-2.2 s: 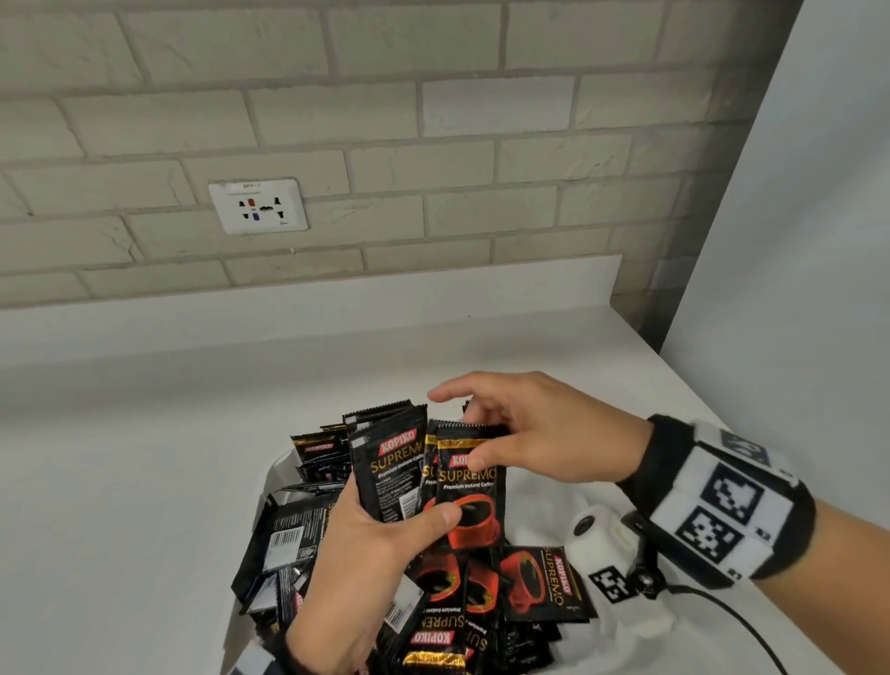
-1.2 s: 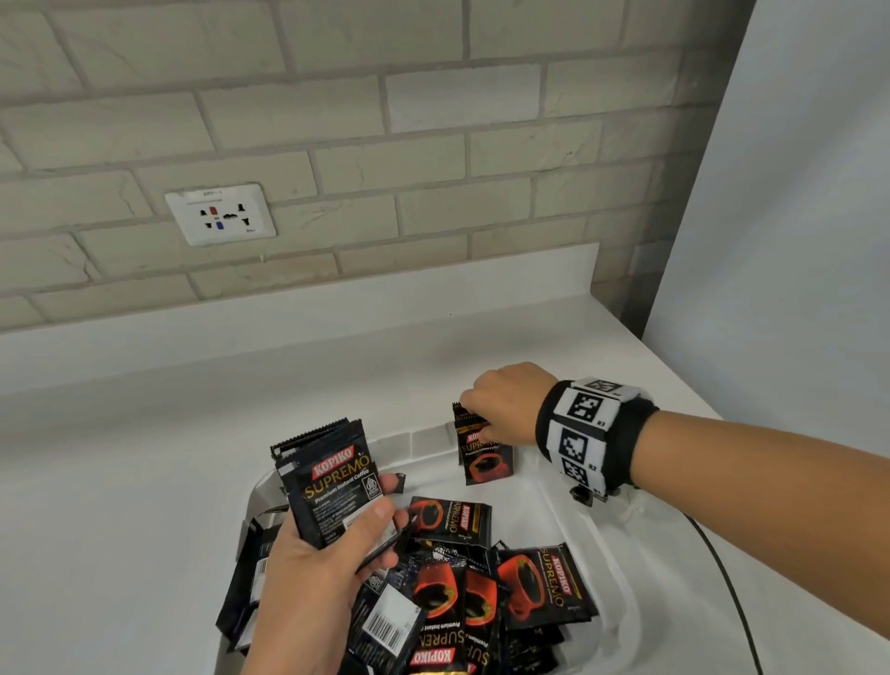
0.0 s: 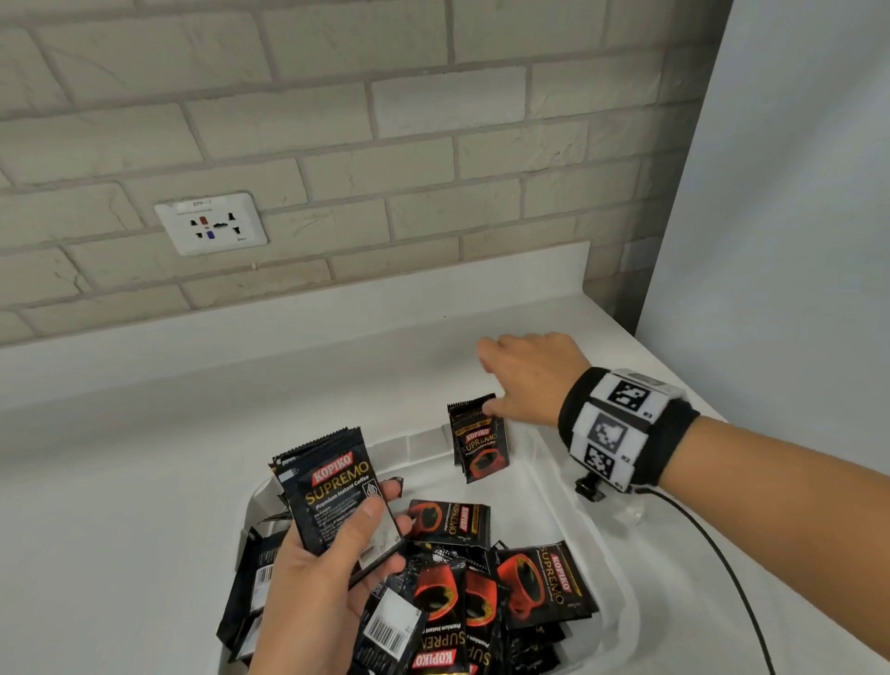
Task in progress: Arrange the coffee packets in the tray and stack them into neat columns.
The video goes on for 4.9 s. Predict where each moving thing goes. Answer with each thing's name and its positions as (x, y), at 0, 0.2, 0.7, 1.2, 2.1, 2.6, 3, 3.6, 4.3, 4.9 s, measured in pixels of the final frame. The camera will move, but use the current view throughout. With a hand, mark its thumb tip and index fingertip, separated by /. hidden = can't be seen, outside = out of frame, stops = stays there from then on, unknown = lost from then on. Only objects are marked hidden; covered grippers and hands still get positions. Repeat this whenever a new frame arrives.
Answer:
bunch of black coffee packets: (334, 498) (357, 504) (448, 504) (437, 508) (442, 492) (398, 498) (400, 499) (414, 506) (383, 497) (403, 487)
black Kopiko coffee packet: hidden hidden (487, 510) (497, 520) (503, 479) (435, 488) (467, 502) (474, 516) (466, 533) (482, 515)
left hand: (392, 558)/(396, 482) (359, 489)/(411, 484) (480, 522)/(476, 482) (460, 508)/(460, 480) (454, 499)/(477, 482) (419, 502)/(452, 493) (438, 510)/(446, 478) (441, 515)/(453, 477) (429, 518)/(432, 485) (447, 508)/(452, 479)
right hand: (476, 394)/(483, 357) (485, 404)/(496, 391) (469, 527)/(474, 490) (486, 545)/(475, 496) (487, 497)/(495, 494) (432, 488)/(406, 490) (446, 494)/(456, 421) (453, 516)/(466, 433) (444, 524)/(441, 479) (457, 507)/(451, 456)

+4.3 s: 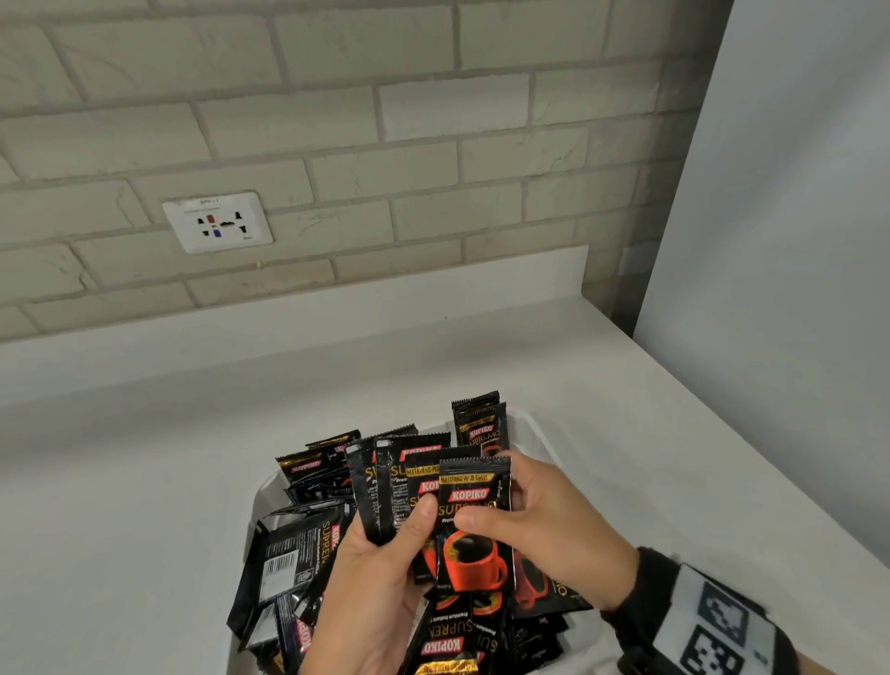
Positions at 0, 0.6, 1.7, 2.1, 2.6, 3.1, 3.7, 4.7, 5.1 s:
bunch of black coffee packets: (394, 487) (415, 478) (351, 468) (360, 473) (386, 453) (455, 457) (484, 476) (485, 458) (483, 462)
black Kopiko coffee packet: (474, 522) (489, 505) (485, 456) (486, 454) (491, 456) hidden hidden hidden hidden
left hand: (438, 507)/(440, 477) (457, 497)/(461, 470) (388, 467)/(382, 448) (374, 485)/(386, 458) (426, 470)/(395, 431) (508, 495)/(389, 400) (461, 500)/(455, 447) (444, 501)/(408, 433) (432, 512)/(407, 447)
right hand: (452, 514)/(449, 470) (465, 498)/(458, 449) (483, 426)/(479, 414) (483, 423)/(480, 411) (477, 387)/(486, 375) (464, 458)/(435, 436) (493, 457)/(476, 417) (487, 434)/(470, 437) (479, 443)/(457, 431)

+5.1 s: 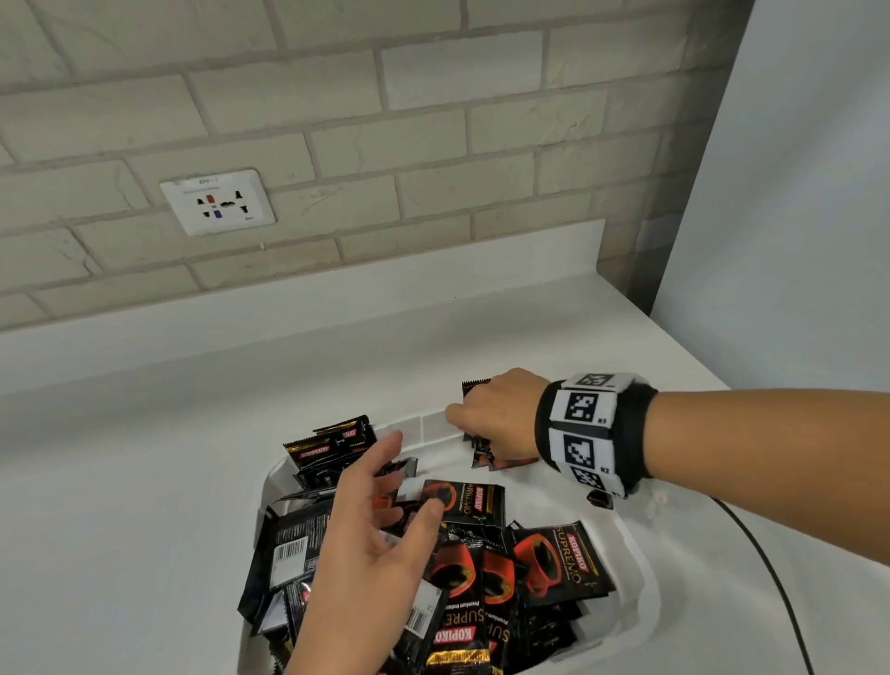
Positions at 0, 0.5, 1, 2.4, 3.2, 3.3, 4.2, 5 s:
handful of black coffee packets: (559, 562) (559, 562) (559, 562) (568, 564) (530, 501) (524, 498) (476, 611) (540, 467)
left hand: (441, 502)/(415, 436) (456, 494)/(434, 419) (495, 447)/(461, 418) outside/(394, 544) outside/(407, 609) outside/(396, 614) outside/(402, 619) outside/(422, 527)
right hand: (489, 428)/(467, 416) (512, 398)/(492, 366) (526, 425)/(517, 369) (554, 574)/(548, 559) (503, 484)/(494, 501) (499, 480)/(484, 499) (458, 613)/(443, 580) (534, 473)/(516, 432)

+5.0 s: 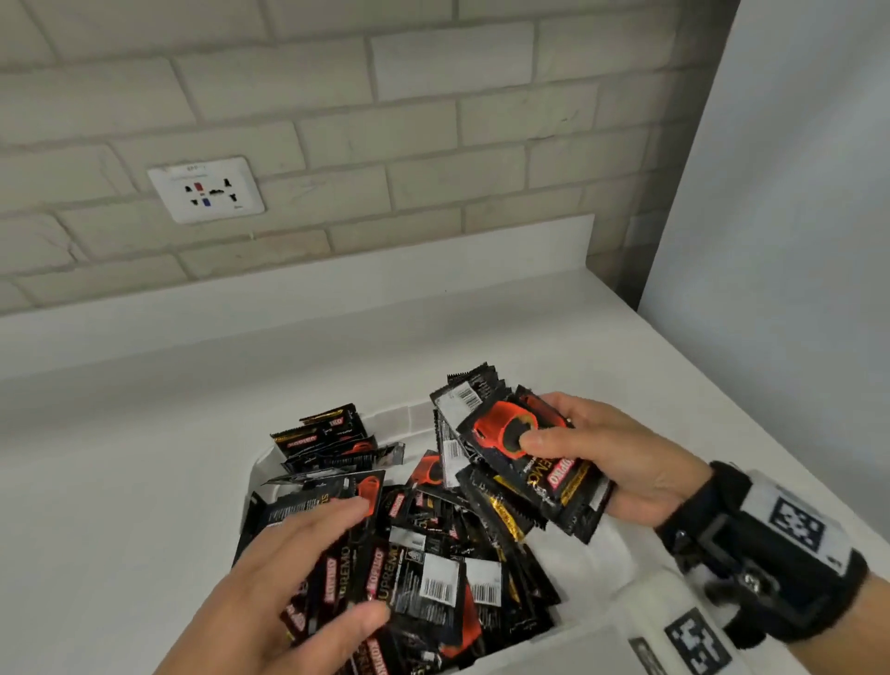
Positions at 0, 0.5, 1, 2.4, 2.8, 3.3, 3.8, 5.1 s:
handful of black coffee packets: (521, 452) (445, 433) (444, 454) (289, 442) (294, 436) (360, 420) (383, 418) (400, 410)
black Kopiko coffee packet: hidden (480, 424) (503, 432) (499, 435) (497, 437) (502, 437) hidden hidden
black Kopiko coffee packet: hidden hidden hidden (337, 446) (343, 443) (405, 423) (478, 412) (458, 410)
left hand: (413, 653)/(406, 509) (475, 455)/(474, 426) (488, 455)/(495, 422) (301, 435)/(296, 412) (307, 433)/(301, 417) (374, 423)/(369, 393) (426, 427)/(409, 387) (457, 428)/(447, 408)
right hand: (514, 456)/(499, 419) (459, 415)/(488, 363) (505, 423)/(484, 393) (503, 414)/(489, 411) (492, 420)/(481, 393) (487, 402)/(495, 390) (471, 436)/(456, 431) (517, 482)/(452, 469)

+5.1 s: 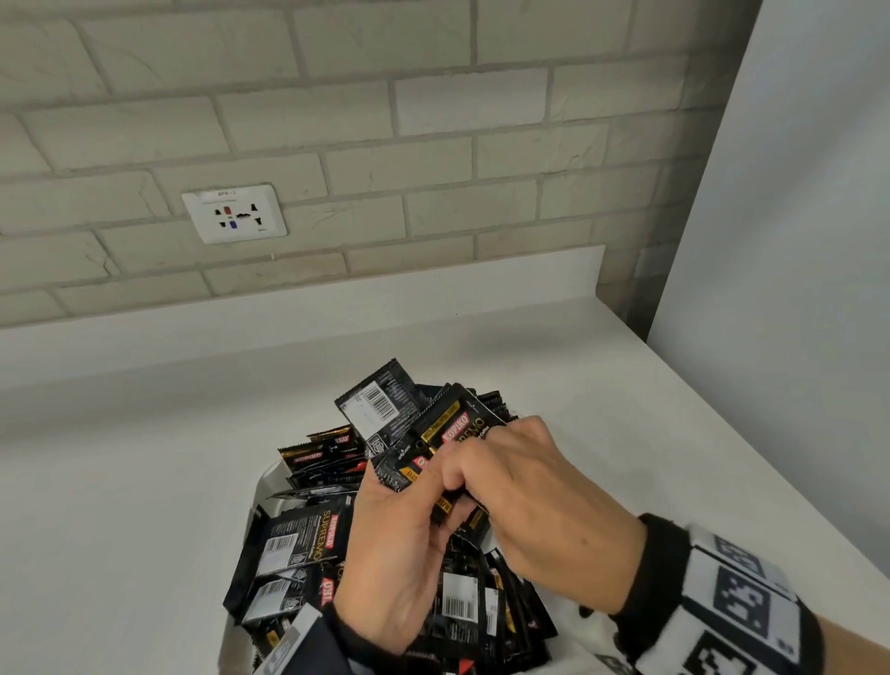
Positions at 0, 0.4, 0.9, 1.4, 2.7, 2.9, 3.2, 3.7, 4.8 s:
handful of black coffee packets: (403, 431) (388, 432) (366, 425) (312, 423) (333, 434) (373, 434) (392, 436) (371, 437) (387, 458)
black Kopiko coffee packet: (459, 434) (468, 470) (500, 472) (506, 462) (495, 469) (495, 469) hidden hidden hidden
pair of black coffee packets: hidden hidden (402, 433) (346, 436) (360, 448) (405, 451) (459, 458) (487, 446) (522, 444)
left hand: (458, 452)/(449, 431) (445, 463)/(423, 420) (418, 463)/(397, 407) (367, 465)/(337, 391) (385, 471)/(363, 413) (424, 482)/(418, 425) (421, 452)/(440, 432) (404, 447)/(418, 439) (392, 455)/(403, 441)
right hand: (516, 508)/(451, 492) (463, 422)/(488, 368) (491, 446)/(479, 367) (504, 435)/(473, 428) (483, 409)/(485, 380) (452, 420)/(458, 372) (465, 459)/(460, 408) (486, 480)/(497, 446) (498, 489)/(484, 432)

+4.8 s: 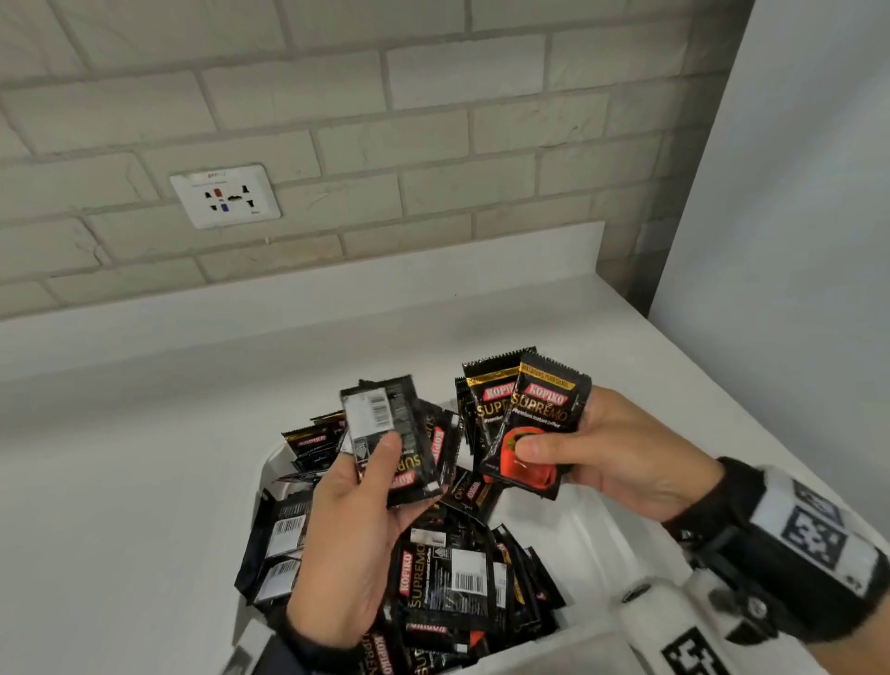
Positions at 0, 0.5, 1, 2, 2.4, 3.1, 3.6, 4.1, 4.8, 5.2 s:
handful of black coffee packets: (392, 438) (417, 439) (430, 434) (346, 425) (356, 432) (451, 428) (505, 456) (506, 463) (496, 463) (515, 433)
pair of black coffee packets: (528, 420) (494, 464) (485, 476) (504, 453) (508, 458) (521, 470) hidden hidden hidden hidden
left hand: (397, 435)/(408, 421) (443, 450)/(484, 452) (494, 488)/(508, 456) (396, 445)/(400, 401) (388, 458)/(405, 419) (460, 451)/(377, 336) (486, 451)/(506, 410) (480, 452)/(504, 418) (496, 476)/(486, 419) (495, 448)/(504, 410)
right hand: (506, 465)/(490, 410) (480, 500)/(453, 431) (472, 485)/(465, 405) (500, 421)/(484, 420) (507, 434)/(482, 408) (479, 448)/(478, 411) (495, 437)/(497, 415) (527, 455)/(521, 458) (498, 437)/(511, 362) (498, 423)/(462, 393)

